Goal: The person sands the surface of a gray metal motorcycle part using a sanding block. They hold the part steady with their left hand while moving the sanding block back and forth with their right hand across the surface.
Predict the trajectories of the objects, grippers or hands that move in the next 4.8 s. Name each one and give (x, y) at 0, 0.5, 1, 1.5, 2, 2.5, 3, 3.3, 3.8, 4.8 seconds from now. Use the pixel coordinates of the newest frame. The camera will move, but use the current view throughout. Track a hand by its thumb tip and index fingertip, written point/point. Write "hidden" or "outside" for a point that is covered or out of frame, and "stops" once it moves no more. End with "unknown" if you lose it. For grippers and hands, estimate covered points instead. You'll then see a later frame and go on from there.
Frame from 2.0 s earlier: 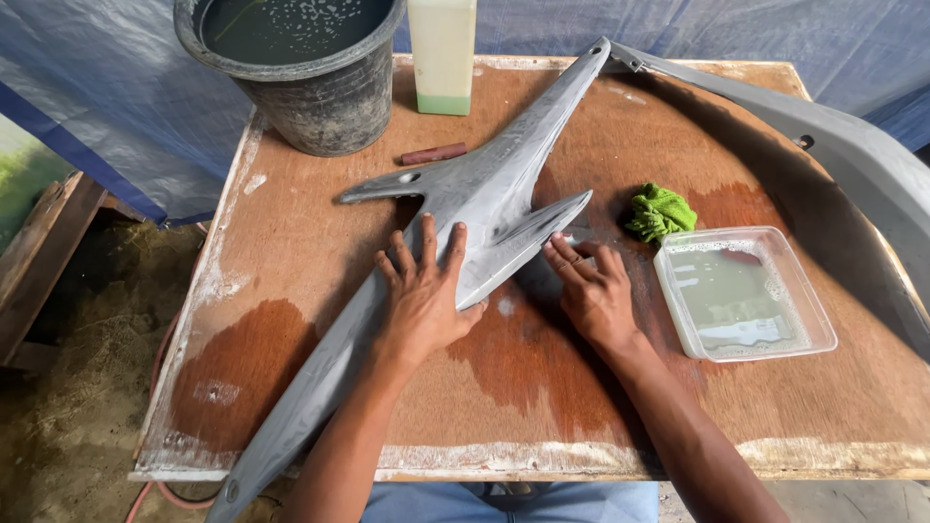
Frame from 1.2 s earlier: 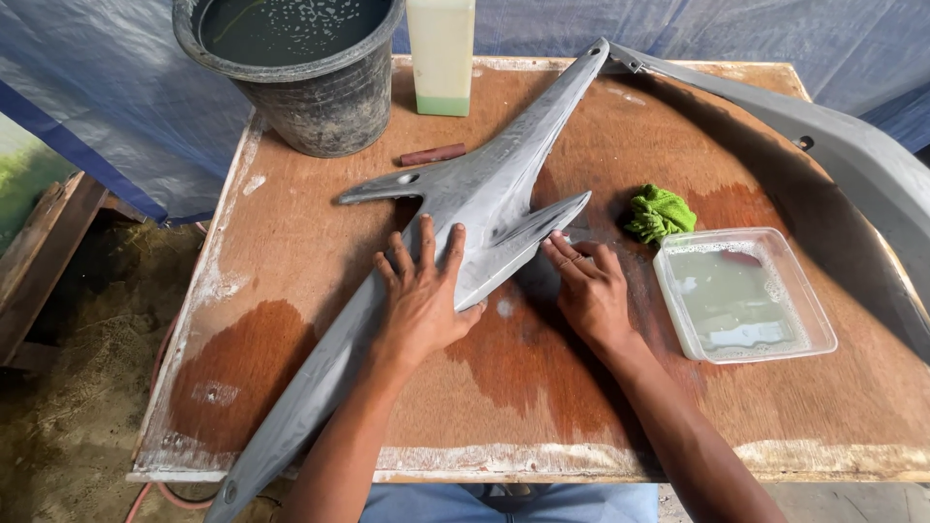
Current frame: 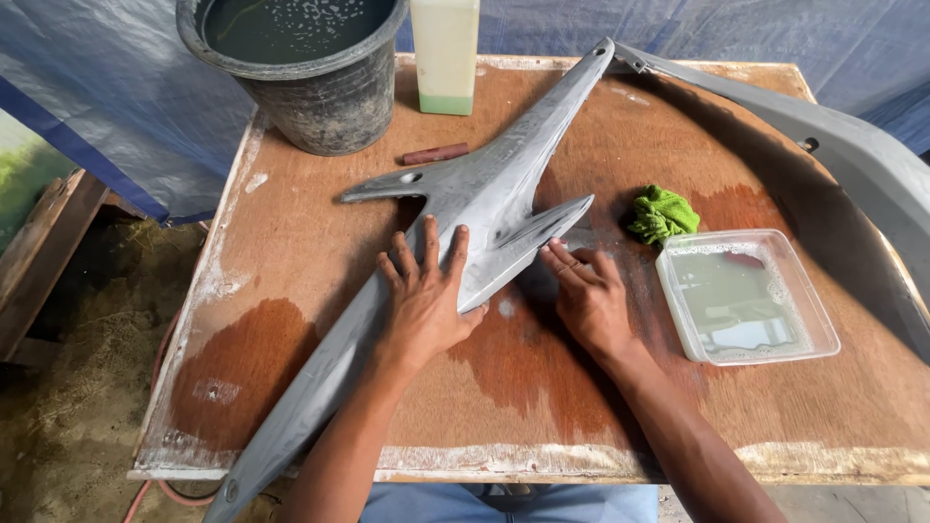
gray pronged motorcycle part: (455, 219) (453, 221) (452, 225) (453, 228) (455, 228) stops
small sandpaper piece: (554, 244) (523, 267) (506, 271) (538, 250) (514, 273) (498, 286) (595, 245) (685, 266) (690, 268) (521, 252)
left hand: (477, 314)/(462, 236) (479, 314)/(463, 236) (471, 336)/(446, 242) (446, 340)/(430, 255) (461, 333)/(435, 246) (462, 327)/(436, 242) (469, 333)/(440, 246) (472, 330)/(444, 245) (477, 328)/(449, 243) (476, 331)/(445, 252)
right hand: (561, 277)/(540, 254) (532, 300)/(507, 273) (521, 297)/(495, 275) (536, 285)/(517, 262) (519, 302)/(494, 280) (511, 311)/(485, 292) (615, 269)/(597, 252) (693, 281)/(679, 266) (705, 282)/(688, 264) (530, 279)/(504, 258)

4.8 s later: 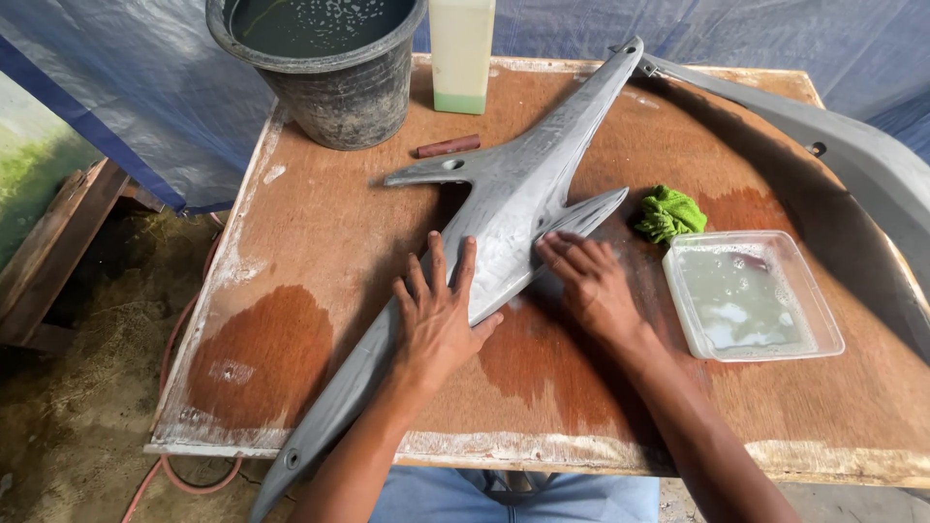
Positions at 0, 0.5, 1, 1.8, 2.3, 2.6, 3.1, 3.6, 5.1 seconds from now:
small sandpaper piece: (546, 240) (521, 262) (505, 275) (532, 250) (513, 278) (529, 247) (520, 266) (512, 277) (547, 234)
right hand: (555, 266)/(529, 245) (537, 280)/(514, 266) (526, 291)/(495, 278) (547, 270)/(520, 253) (532, 291)/(504, 280) (548, 266)/(520, 254) (541, 277)/(514, 269) (528, 292)/(503, 281) (563, 258)/(535, 244)

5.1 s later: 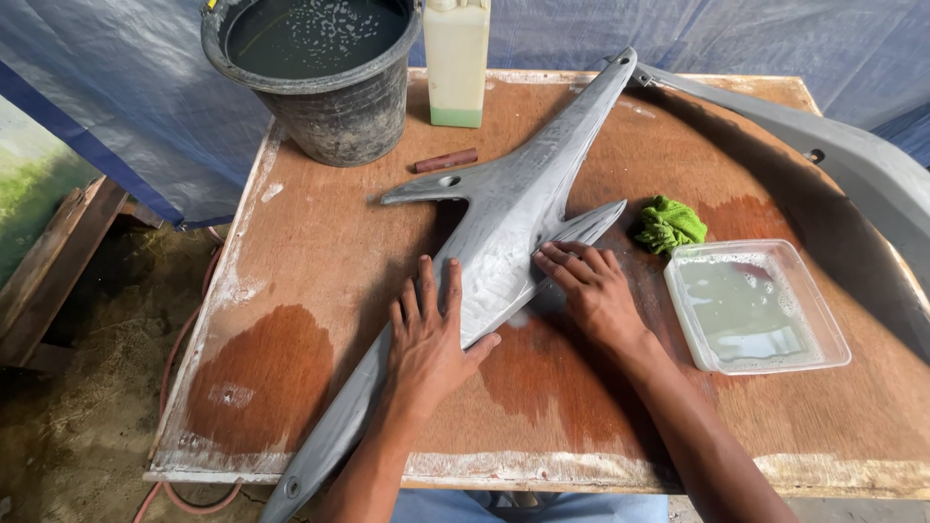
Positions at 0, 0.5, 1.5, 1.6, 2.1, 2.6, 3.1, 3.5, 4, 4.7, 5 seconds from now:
small sandpaper piece: (542, 253) (536, 254) (519, 286) (515, 294) (516, 290) (533, 273) (559, 257) (534, 279) (554, 262) (508, 300) (547, 262)
right hand: (558, 277)/(530, 262) (564, 270)/(532, 261) (537, 298)/(512, 292) (535, 307)/(511, 299) (535, 309)/(510, 301) (550, 295)/(529, 281) (574, 281)/(543, 264) (547, 303)/(528, 287) (569, 286)/(542, 270) (525, 315)/(503, 299) (558, 290)/(537, 266)

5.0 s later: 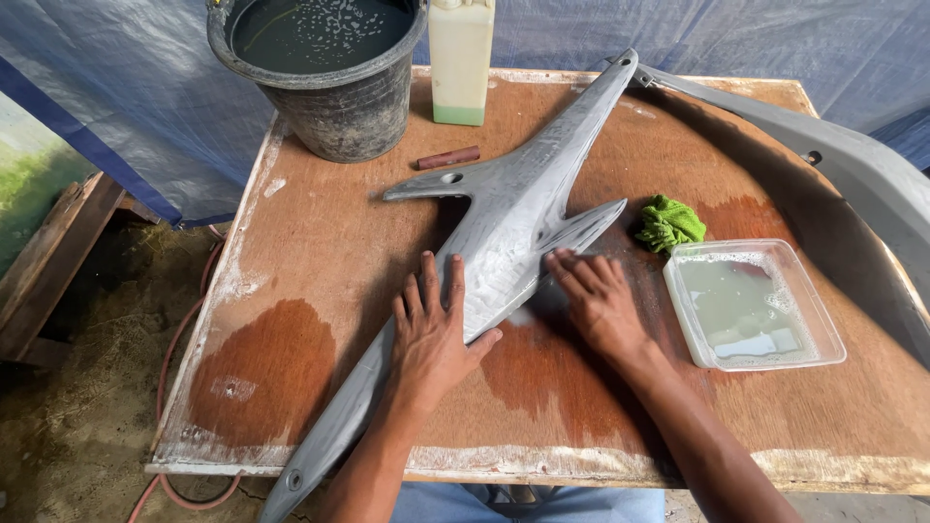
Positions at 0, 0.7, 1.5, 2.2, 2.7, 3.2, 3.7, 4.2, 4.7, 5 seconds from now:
small sandpaper piece: (551, 259) (524, 284) (518, 288) (533, 261) (525, 272) (520, 280) (522, 281) (515, 294) (518, 288) (539, 249)
right hand: (561, 286)/(541, 262) (545, 305)/(520, 288) (540, 307)/(511, 286) (547, 280)/(522, 263) (533, 296)/(520, 276) (540, 299)/(514, 284) (540, 300)/(516, 285) (532, 309)/(508, 299) (539, 303)/(520, 302) (558, 263)/(532, 256)

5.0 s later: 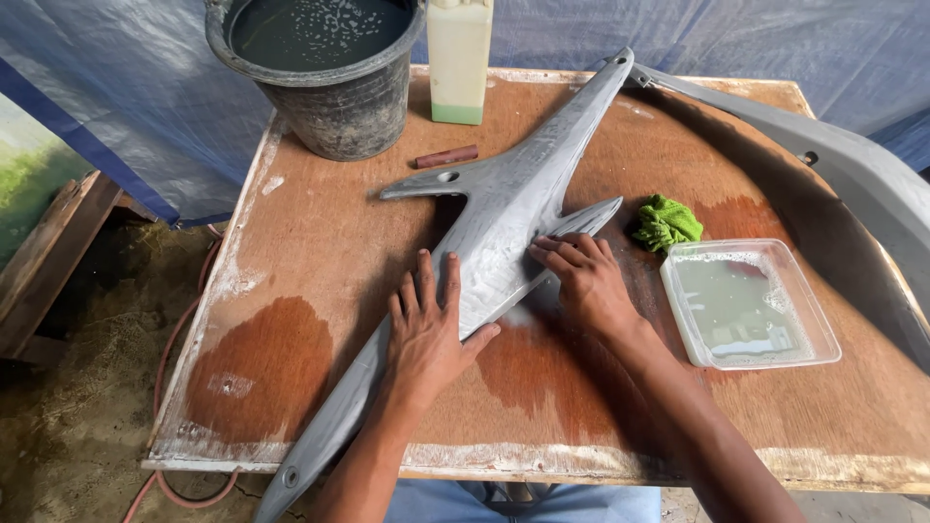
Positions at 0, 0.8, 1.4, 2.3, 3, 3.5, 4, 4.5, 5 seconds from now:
small sandpaper piece: (536, 245) (508, 291) (521, 271) (507, 290) (548, 243) (554, 238) (557, 246) stops
right hand: (555, 259)/(529, 253) (522, 309)/(502, 295) (542, 289)/(519, 281) (528, 304)/(502, 299) (564, 263)/(537, 253) (574, 269)/(542, 248) stops

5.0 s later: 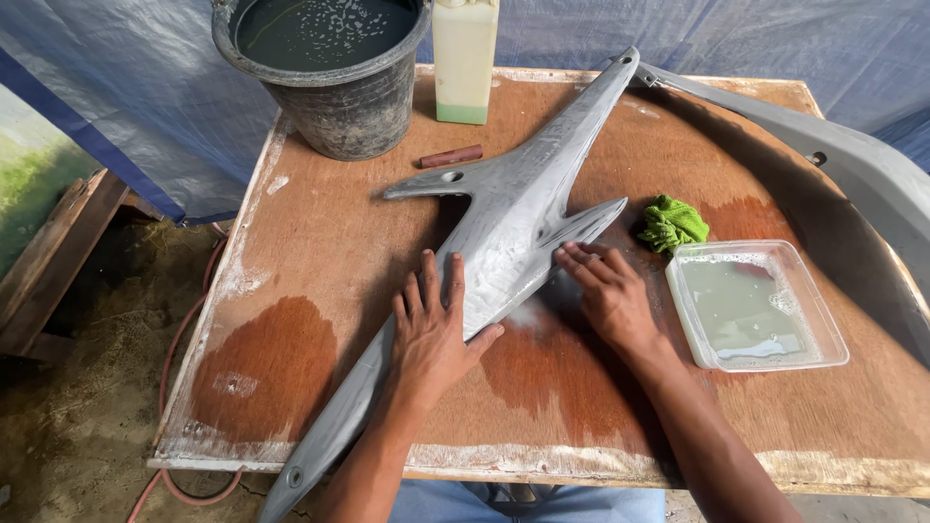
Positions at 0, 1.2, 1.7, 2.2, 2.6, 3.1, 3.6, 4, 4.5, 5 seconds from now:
small sandpaper piece: (562, 253) (517, 295) (518, 288) (522, 272) (509, 292) (517, 277) (521, 272) (513, 293) stops
right hand: (577, 276)/(547, 258) (537, 311)/(508, 296) (545, 301)/(514, 291) (536, 290)/(515, 281) (524, 304)/(510, 300) (534, 288)/(513, 286) (536, 285)/(515, 286) (532, 299)/(508, 298) (534, 294)/(512, 290) (526, 306)/(508, 295)

